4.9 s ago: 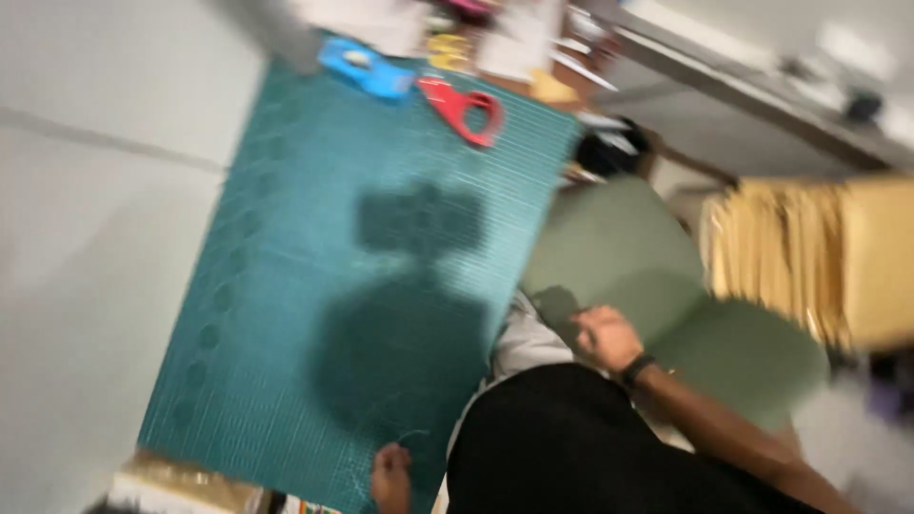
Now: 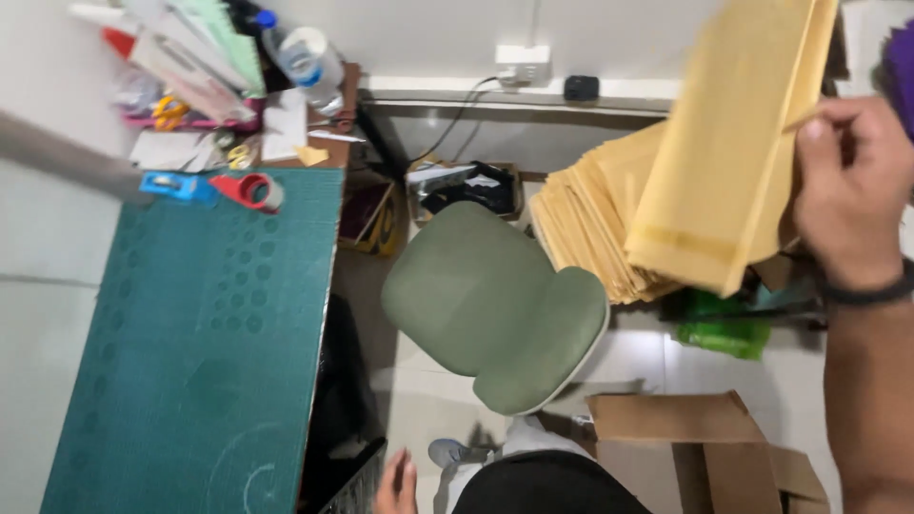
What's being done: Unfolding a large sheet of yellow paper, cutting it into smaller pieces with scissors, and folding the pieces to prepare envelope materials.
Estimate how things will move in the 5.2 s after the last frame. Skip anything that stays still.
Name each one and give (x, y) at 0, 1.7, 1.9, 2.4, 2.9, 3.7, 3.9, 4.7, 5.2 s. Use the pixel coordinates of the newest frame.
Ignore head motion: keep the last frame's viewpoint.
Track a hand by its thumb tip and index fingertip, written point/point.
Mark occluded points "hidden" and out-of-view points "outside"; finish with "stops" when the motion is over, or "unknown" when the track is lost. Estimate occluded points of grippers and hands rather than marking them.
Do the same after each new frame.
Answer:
large yellow paper sheet: (731, 143) (139, 492) (139, 472) (182, 400) (138, 383) (172, 328) (153, 313) (87, 265) (218, 283)
left hand: (411, 466)/(404, 451) outside outside outside outside (153, 492)/(135, 491) unknown

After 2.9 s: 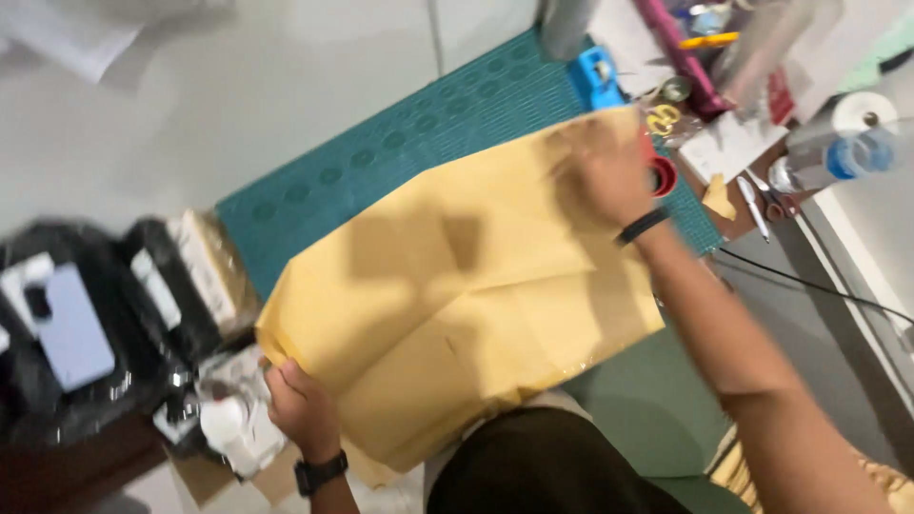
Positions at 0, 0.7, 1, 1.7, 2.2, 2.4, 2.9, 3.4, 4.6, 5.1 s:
large yellow paper sheet: (464, 293) (504, 264) (517, 251) (560, 206) (543, 244) (537, 246) (526, 233) stops
white tissue: hidden hidden hidden hidden hidden hidden (730, 50) (591, 224) (314, 393) (311, 433)
left hand: (285, 365)/(291, 373) (374, 365)/(358, 342) unknown
right hand: (573, 166)/(564, 138) (641, 116)/(642, 101) (625, 101)/(623, 96) (629, 95)/(629, 78) (688, 145)/(692, 121) (672, 100)/(692, 70) (713, 92)/(725, 71) (626, 197)/(639, 176) (336, 409)/(318, 356) (346, 424)/(374, 424)

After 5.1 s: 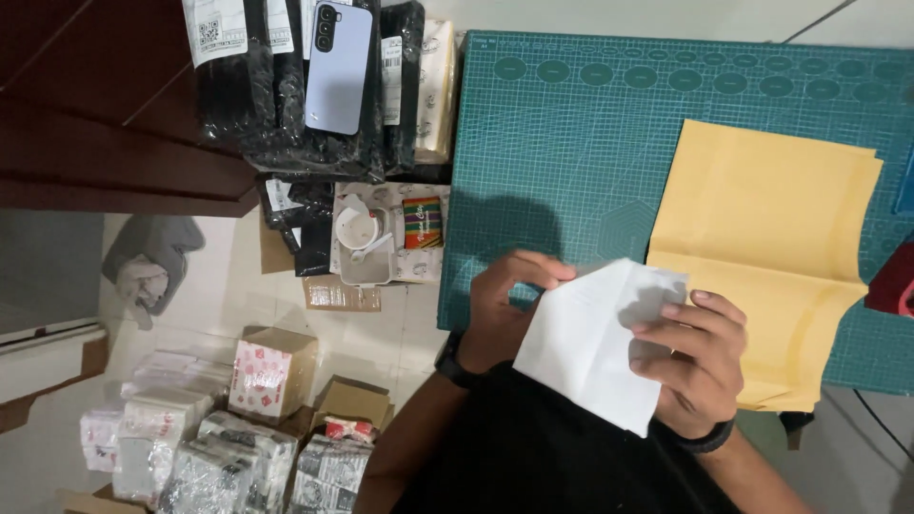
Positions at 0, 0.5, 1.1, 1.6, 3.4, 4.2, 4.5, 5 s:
white tissue: (600, 343) (524, 238) (472, 127) (477, 41) (479, 85) (522, 301) (560, 315) (637, 316)
left hand: (573, 289)/(561, 287) (500, 257)/(498, 247) (458, 176)/(455, 159) (436, 244)/(431, 232) (416, 481)/(417, 465) (503, 312)/(499, 297) (534, 323)/(536, 303) (624, 342)/(598, 308)
right hand: (627, 354)/(636, 367) (539, 235)/(531, 230) (461, 158)/(464, 129) (468, 65)/(480, 31) (476, 89)/(482, 53) (527, 309)/(509, 278) (561, 316)/(590, 289) (614, 326)/(622, 304)

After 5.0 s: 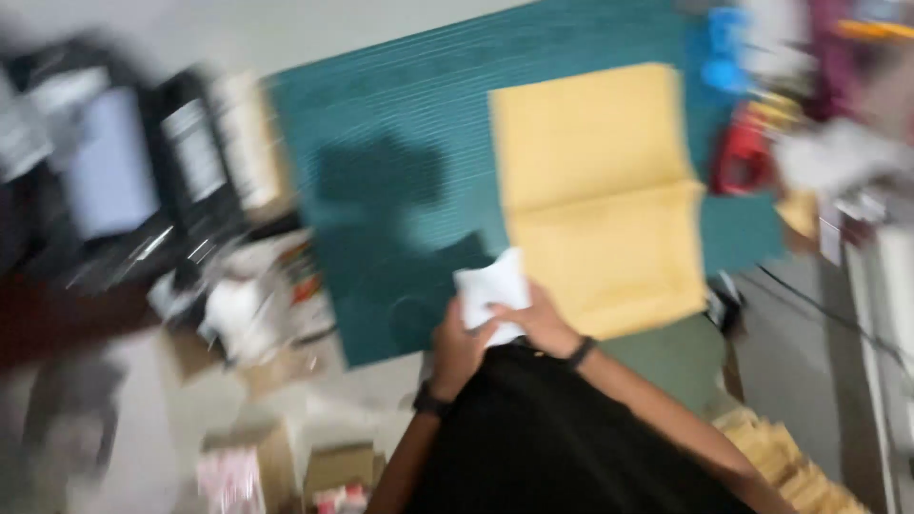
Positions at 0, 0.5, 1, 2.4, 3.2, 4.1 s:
white tissue: (493, 294) (554, 297) (587, 284) (855, 79) (869, 76) (869, 76)
left hand: (500, 321)/(471, 297) (534, 305)/(521, 291) (576, 319)/(573, 293) (526, 286)/(522, 266) (545, 299)/(549, 281) (557, 277)/(553, 251)
right hand: (485, 309)/(492, 285) (561, 293)/(557, 284) (581, 281)/(566, 290) (867, 97)/(866, 94) (729, 193)/(752, 176) (665, 209)/(671, 206)

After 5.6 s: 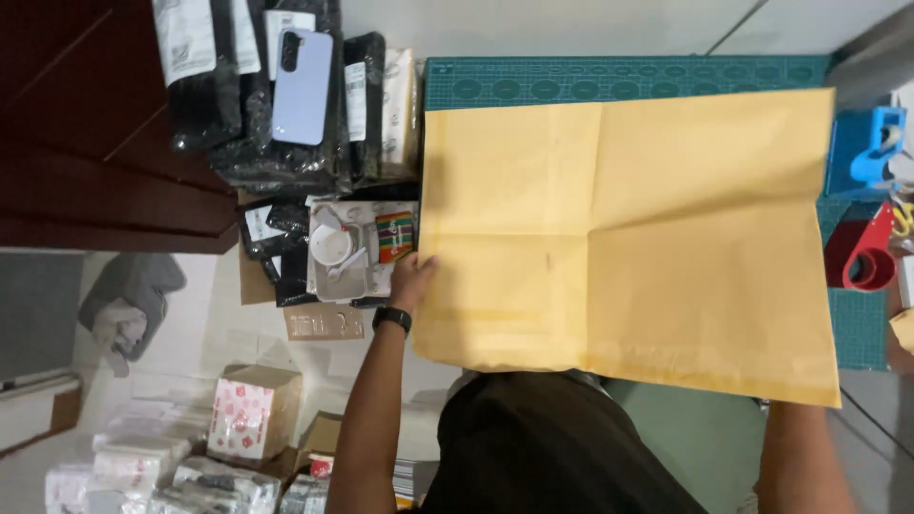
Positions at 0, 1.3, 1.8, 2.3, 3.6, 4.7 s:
large yellow paper sheet: (621, 240) (604, 230) (611, 213) (581, 278) (574, 265) (577, 239)
left hand: (437, 258)/(428, 257) (580, 190)/(601, 178) (610, 59)/(630, 53) (589, 271)/(603, 247) (615, 210)/(634, 172) (562, 328)/(569, 300)
right hand: (761, 295)/(778, 279) (585, 364)/(597, 306) (616, 375)/(590, 344) (595, 436)/(575, 397) (599, 452)/(568, 409) outside

